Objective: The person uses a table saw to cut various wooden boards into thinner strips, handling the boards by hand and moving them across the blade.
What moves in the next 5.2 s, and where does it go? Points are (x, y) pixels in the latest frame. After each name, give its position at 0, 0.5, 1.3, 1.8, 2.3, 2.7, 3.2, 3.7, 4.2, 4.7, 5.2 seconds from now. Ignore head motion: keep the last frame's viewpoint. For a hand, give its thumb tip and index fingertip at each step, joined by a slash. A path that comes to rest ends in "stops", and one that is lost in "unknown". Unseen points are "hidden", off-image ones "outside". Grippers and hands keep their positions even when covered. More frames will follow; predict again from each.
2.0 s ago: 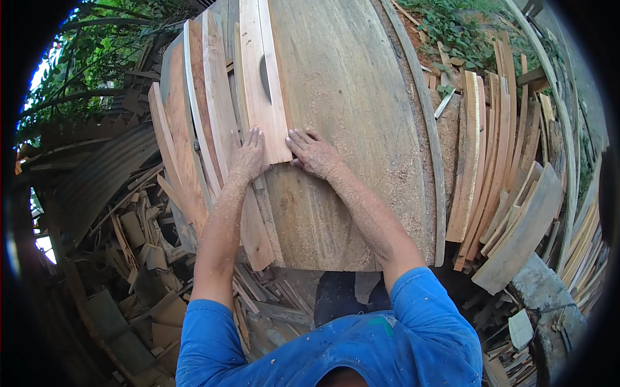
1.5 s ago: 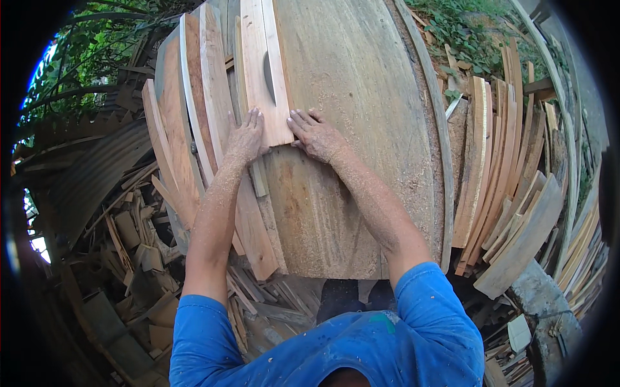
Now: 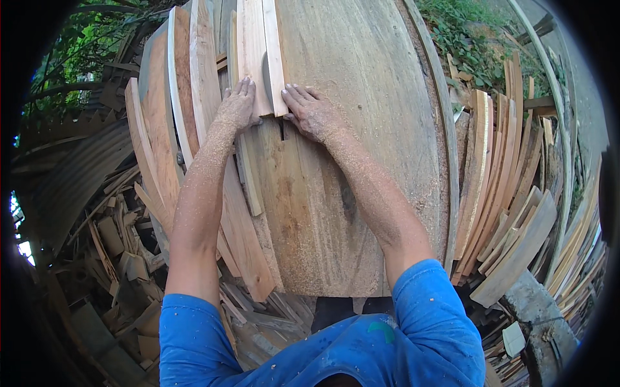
wide pale wooden board: (251, 46) (251, 31) outside outside (205, 18) (197, 77) (224, 131) (223, 162) (201, 157) (216, 193) (195, 209)
thin pale wooden strip: (274, 48) (277, 43) (312, 23) (319, 26) (322, 15) outside (358, 36) (362, 21) (160, 189) (207, 277) (207, 277)
left hand: (257, 121)/(250, 81) (255, 102)/(250, 66) (259, 30)/(249, 25) outside (189, 36)/(174, 31) (199, 147)/(168, 122) (250, 229)/(213, 196) (214, 265)/(237, 233) (207, 284)/(228, 263) (202, 294)/(224, 271) (186, 292)/(230, 275)
right hand: (288, 112)/(286, 90) (288, 113)/(287, 90) (325, 99)/(317, 79) (326, 99)/(318, 80) (319, 93)/(322, 74) (322, 84)/(327, 69) (415, 190)/(412, 163) (406, 247)/(407, 217) (192, 376)/(188, 365) outside/(212, 380) (527, 330)/(522, 311)

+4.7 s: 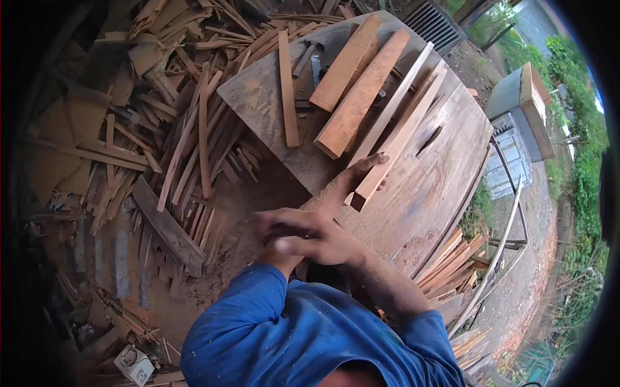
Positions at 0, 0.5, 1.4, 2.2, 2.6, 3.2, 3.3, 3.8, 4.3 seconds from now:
wide pale wooden board: (402, 135) (434, 151) (462, 137) (471, 227) (448, 228) (452, 232) stops
pinkish board with reddish-brown patch: (395, 129) (395, 129) (395, 129) (395, 129) (407, 119) (404, 162) (399, 170) (410, 201) (404, 204)
left hand: (388, 157)/(388, 164) (394, 145)/(398, 171) (455, 135)/(457, 158) (432, 256)/(426, 250) (354, 191)/(346, 174) (357, 228)/(356, 221) (352, 238)/(351, 230) (406, 184)/(393, 184) (397, 214)/(397, 209)
right hand: (279, 247)/(261, 218) (427, 368)/(418, 361) (402, 366)/(403, 360) (420, 279)/(436, 271) (368, 289)/(396, 286) (387, 214)/(366, 202) (391, 211)/(368, 197) (385, 266)/(394, 244) (347, 293)/(381, 282)

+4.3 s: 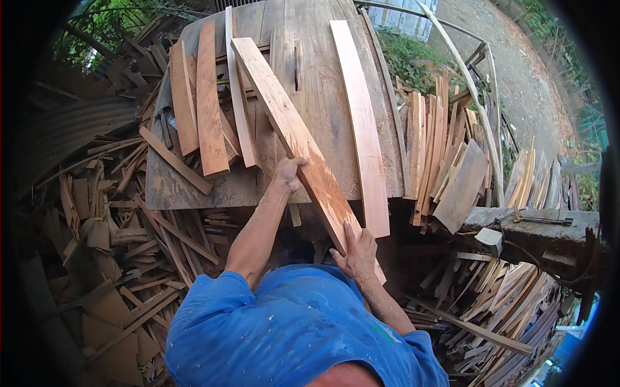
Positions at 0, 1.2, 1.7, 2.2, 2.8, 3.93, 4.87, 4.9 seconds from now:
wide pale wooden board: (362, 121) (362, 121) (348, 139) (324, 149) (317, 180) (335, 181) stops
pinkish board with reddish-brown patch: (302, 145) (374, 105) (351, 113) (310, 146) (302, 185) (324, 178) stops
left hand: (306, 158)/(307, 152) (356, 157)/(339, 148) (381, 209)/(358, 196) (333, 240)/(314, 218) (311, 254)/(284, 239) (321, 251)/(302, 237) (347, 190)/(328, 181) (347, 190)/(327, 181)
right hand: (336, 254)/(349, 221) (366, 212)/(385, 185) (379, 205)/(385, 196) (354, 219)/(358, 209) (334, 163)/(312, 156) (354, 159)/(325, 149) (358, 145)/(339, 140) (357, 145)/(339, 140)

